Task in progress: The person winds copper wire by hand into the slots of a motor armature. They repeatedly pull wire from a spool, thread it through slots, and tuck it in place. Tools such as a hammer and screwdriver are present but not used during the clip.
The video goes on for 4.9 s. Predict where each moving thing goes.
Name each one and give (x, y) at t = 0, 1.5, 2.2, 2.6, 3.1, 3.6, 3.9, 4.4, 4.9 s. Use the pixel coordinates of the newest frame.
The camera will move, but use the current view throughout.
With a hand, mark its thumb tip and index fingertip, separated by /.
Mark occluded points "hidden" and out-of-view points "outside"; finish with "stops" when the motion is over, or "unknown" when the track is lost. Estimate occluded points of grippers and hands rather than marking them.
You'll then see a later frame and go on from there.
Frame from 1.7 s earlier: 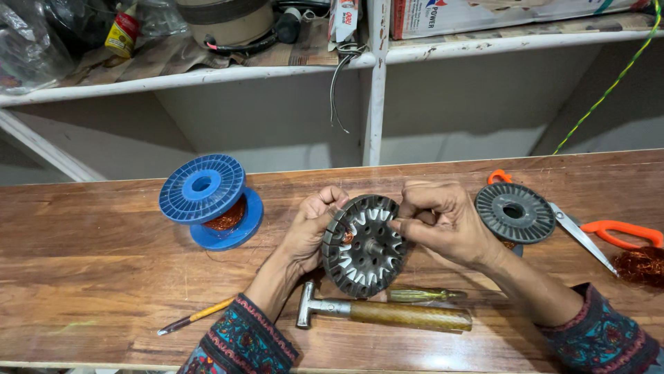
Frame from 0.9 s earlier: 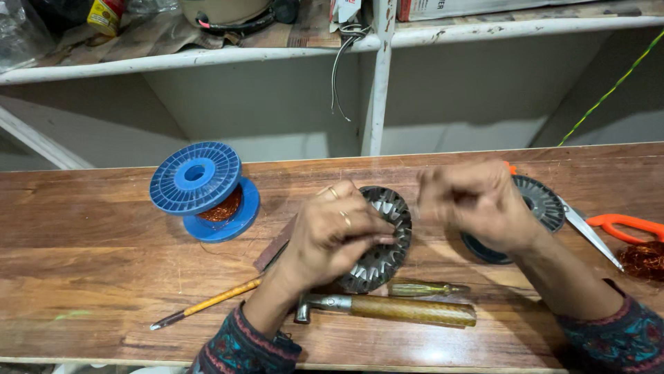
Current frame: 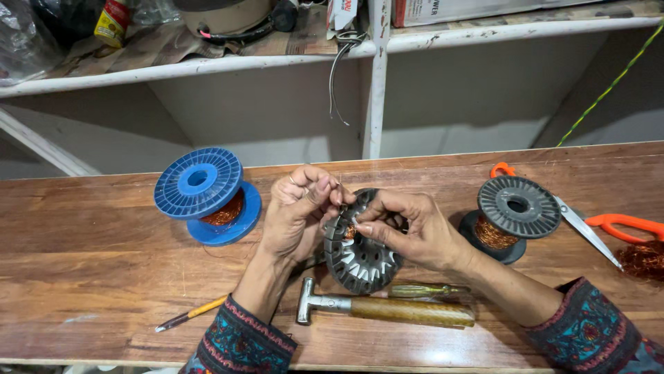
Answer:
round slotted metal motor armature: (363, 245) (360, 244) (366, 251) (366, 249) (357, 250) (350, 257) (348, 254) (340, 253) (340, 256)
left hand: (324, 183)/(329, 186) (342, 192)/(344, 196) (339, 199)/(342, 202) (331, 198)/(335, 199) (368, 249)/(371, 235) (328, 210)/(332, 225) (316, 192)/(323, 221) (315, 191)/(314, 223) (301, 191)/(304, 225)
right hand: (364, 233)/(362, 227) (373, 206)/(390, 225) (386, 231)/(410, 239) (423, 254)/(444, 250) (390, 233)/(382, 226) (351, 241)/(343, 230) (344, 253)/(348, 230) (336, 255)/(343, 239) (337, 252)/(345, 239)

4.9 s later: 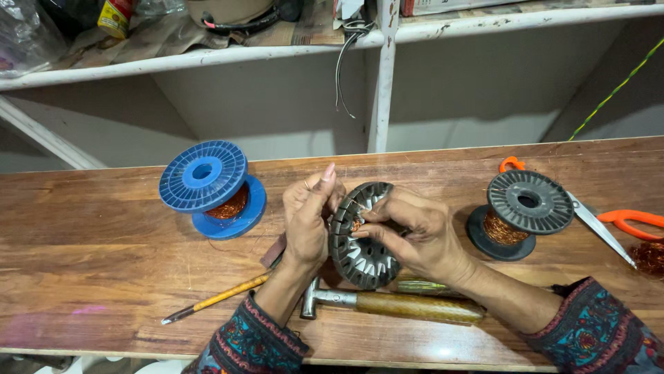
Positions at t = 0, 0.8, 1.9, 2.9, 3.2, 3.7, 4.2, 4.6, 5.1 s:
round slotted metal motor armature: (365, 238) (369, 238) (383, 226) (374, 231) (377, 231) stops
left hand: (327, 173)/(329, 207) (334, 175)/(342, 203) (358, 168)/(363, 178) (354, 174)/(353, 187) (355, 184)/(354, 193) (352, 191)/(352, 195) (349, 193)/(348, 195) (355, 217)/(354, 211) (342, 212)/(349, 189)
right hand: (363, 234)/(370, 221) (367, 230)/(372, 210) (385, 196)/(383, 198) (390, 189)/(393, 186) (388, 191)/(386, 188) (385, 203)/(379, 195) (384, 210)/(376, 203) (397, 219)/(401, 223) (426, 242)/(424, 241)

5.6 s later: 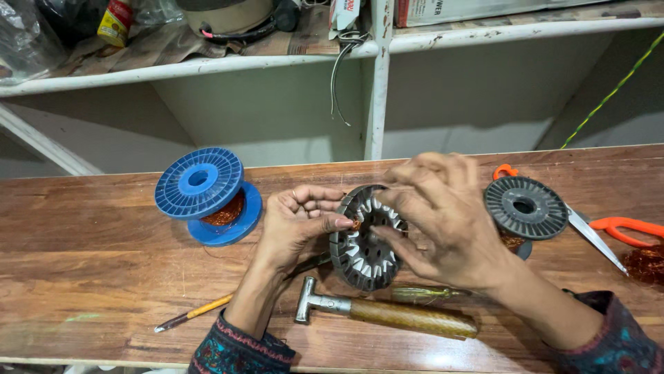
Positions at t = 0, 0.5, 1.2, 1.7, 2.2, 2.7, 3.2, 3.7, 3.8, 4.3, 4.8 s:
round slotted metal motor armature: (366, 240) (373, 243) (370, 239) (380, 249) (397, 246) (462, 253) (442, 242) (442, 237) (440, 237) (437, 241) (433, 243)
left hand: (342, 219)/(339, 194) (349, 219)/(343, 199) (347, 216)/(346, 201) (357, 225)/(362, 219) (387, 239)/(384, 225) (472, 273)/(427, 214) (427, 248)/(414, 217) (425, 227)/(412, 210) (425, 228)/(410, 213) (423, 232)/(403, 219) (420, 235)/(401, 225)
right hand: (380, 235)/(384, 200) (373, 235)/(374, 214) (370, 231)/(374, 216) (381, 242)/(390, 231) (407, 208)/(412, 228) (438, 209)/(464, 224) (423, 199)/(433, 210) (423, 195)/(428, 205) (421, 196)/(427, 207) (414, 201)/(427, 212) (411, 205)/(425, 215)

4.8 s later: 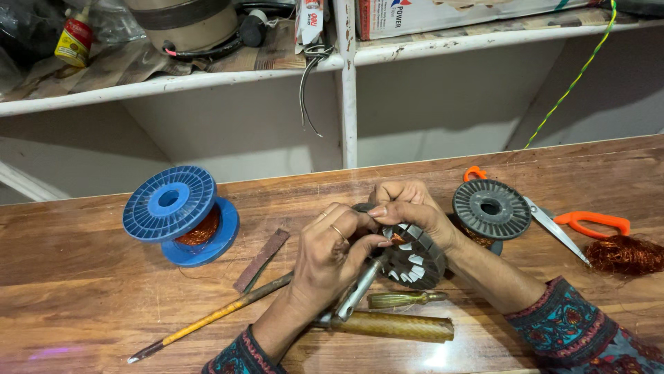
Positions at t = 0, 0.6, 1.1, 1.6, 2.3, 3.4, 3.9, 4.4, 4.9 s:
round slotted metal motor armature: (403, 247) (402, 249) (404, 246) (392, 237) (364, 235) (357, 237) (355, 236) (347, 235) (344, 234)
left hand: (389, 240)/(370, 231) (386, 241)/(374, 232) (384, 242)/(370, 229) (389, 241)/(376, 203) (364, 233)/(355, 216) (357, 235)/(347, 214) (359, 236)/(350, 216) (354, 234)/(340, 218) (350, 233)/(339, 217)
right hand: (379, 211)/(394, 220) (379, 213)/(392, 221) (383, 208)/(394, 216) (386, 200)/(390, 202) (366, 222)/(370, 200) (358, 225)/(354, 210) (358, 224)/(360, 211) (353, 223)/(351, 211) (350, 221)/(347, 210)

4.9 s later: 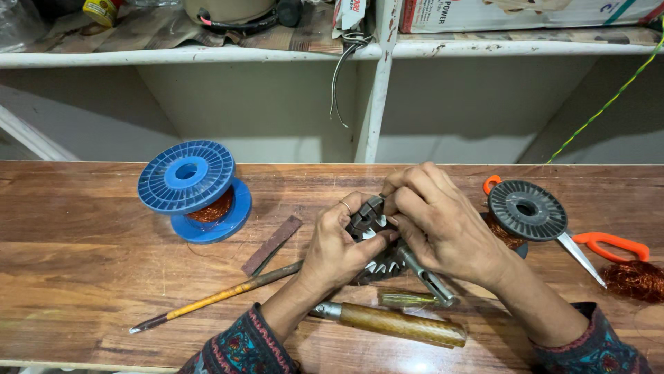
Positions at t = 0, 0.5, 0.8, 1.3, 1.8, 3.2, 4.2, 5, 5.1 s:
left hand: (389, 236)/(378, 218) (392, 230)/(383, 215) (389, 231)/(377, 217) (396, 236)/(388, 218) (392, 231)/(390, 212) (388, 228)/(387, 212) (385, 229)/(382, 220) (382, 229)/(383, 213) (384, 230)/(384, 212)
right hand: (395, 225)/(394, 213) (398, 225)/(396, 215) (404, 235)/(392, 221) (402, 223)/(401, 211) (409, 226)/(407, 211) (398, 223)/(396, 212) stops

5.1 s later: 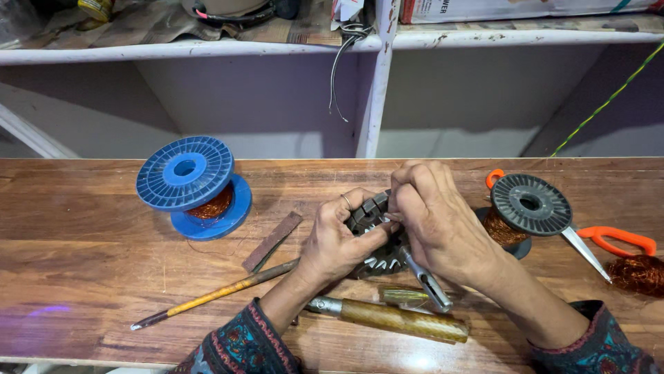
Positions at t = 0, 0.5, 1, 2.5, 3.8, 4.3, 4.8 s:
round slotted metal motor armature: (385, 233) (383, 234) (397, 238) (398, 232) (383, 230) (406, 236) (405, 235)
left hand: (388, 229)/(389, 210) (386, 228)/(386, 212) (395, 225)/(397, 210) (390, 223)/(389, 212) (387, 223)/(387, 211) (389, 219)/(395, 205) (399, 220)/(398, 204)
right hand: (402, 220)/(398, 208) (403, 228)/(396, 214) (412, 238)/(417, 227) (401, 220)/(399, 191) (402, 196)/(404, 185) (424, 191)/(420, 207) (423, 191)/(415, 198)

